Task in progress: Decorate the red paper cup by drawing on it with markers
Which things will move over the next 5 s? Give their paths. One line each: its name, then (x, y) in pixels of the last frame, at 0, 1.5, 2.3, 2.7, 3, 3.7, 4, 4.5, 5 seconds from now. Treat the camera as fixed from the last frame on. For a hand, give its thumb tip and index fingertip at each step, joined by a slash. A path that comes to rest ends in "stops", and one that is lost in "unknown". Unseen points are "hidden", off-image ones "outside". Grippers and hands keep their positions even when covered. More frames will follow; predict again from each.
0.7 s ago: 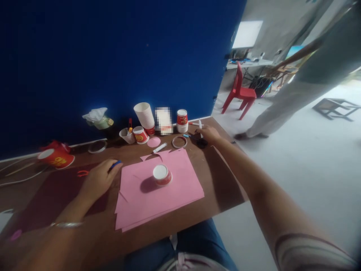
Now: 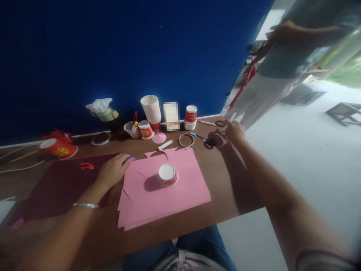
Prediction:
red patterned paper cup: (168, 175) (168, 175) (153, 160) (157, 165) (155, 163) (156, 163) (158, 160) (156, 162) (157, 163)
white marker with teal end: (232, 118) (216, 131) (170, 160) (176, 159) (180, 160) (176, 167) (180, 166) (179, 171) (178, 168)
blue marker cap: (129, 159) (151, 149) stops
left hand: (133, 159)/(132, 160) (153, 170)/(156, 153) (161, 164)/(163, 159) (159, 168)/(165, 162) (156, 164)/(163, 160) (162, 165)/(164, 160) (160, 168)/(164, 158) (157, 160)/(161, 157) (159, 161)/(162, 159)
right hand: (221, 129)/(221, 125) (208, 128)/(206, 126) (163, 166)/(163, 151) (170, 161)/(167, 150) (173, 164)/(168, 160) (170, 171)/(166, 166) (175, 166)/(171, 168) (171, 172)/(164, 167) (170, 168)/(170, 167)

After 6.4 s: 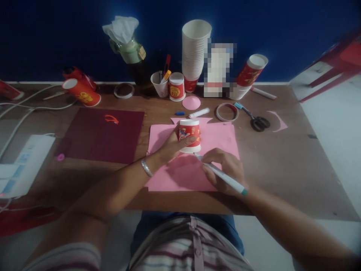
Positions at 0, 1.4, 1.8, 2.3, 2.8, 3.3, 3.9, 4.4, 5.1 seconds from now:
white marker with teal end: (222, 175) (222, 170) stops
right hand: (201, 165)/(201, 165) (202, 158)/(202, 158) stops

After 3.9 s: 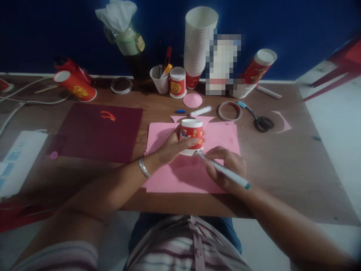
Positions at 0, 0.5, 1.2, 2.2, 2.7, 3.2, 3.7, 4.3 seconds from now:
left hand: (201, 139)/(199, 129) (201, 139)/(199, 131) (201, 140)/(199, 130) (200, 138)/(198, 129) (200, 138)/(199, 129) (199, 137)/(199, 130) (199, 137)/(199, 129) (193, 132)/(194, 121)

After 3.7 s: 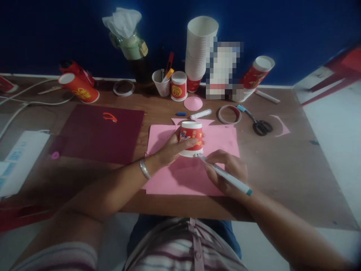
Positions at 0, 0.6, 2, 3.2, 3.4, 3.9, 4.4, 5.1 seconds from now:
red patterned paper cup: (191, 139) (192, 137) (199, 133) (205, 154) (203, 149) (200, 144) (199, 134) (196, 136)
white marker with teal end: (227, 176) (231, 175) (217, 160) (230, 136) (219, 138) (221, 138) (224, 149) (244, 166)
left hand: (199, 139)/(199, 132) (193, 135)/(195, 124) (200, 149)/(203, 129) (208, 171)/(213, 143) (204, 165)/(205, 137) (203, 159)/(202, 135) (200, 139)/(203, 127) (204, 158)/(201, 134)
right hand: (202, 163)/(206, 164) (206, 162)/(208, 163) (212, 151)/(205, 151) (214, 131)/(212, 127) (208, 135)/(204, 130) (209, 132)/(206, 130) (205, 149)/(207, 138) (224, 155)/(220, 152)

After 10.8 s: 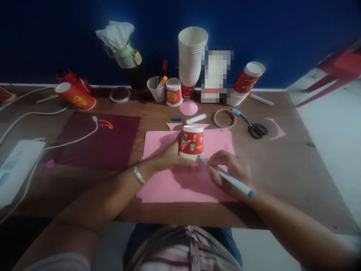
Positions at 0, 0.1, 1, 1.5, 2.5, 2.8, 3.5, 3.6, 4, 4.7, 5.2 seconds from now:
left hand: (199, 167)/(196, 139) (198, 167)/(196, 138) (200, 167)/(197, 143) (198, 159)/(199, 143) (192, 143)/(201, 136) stops

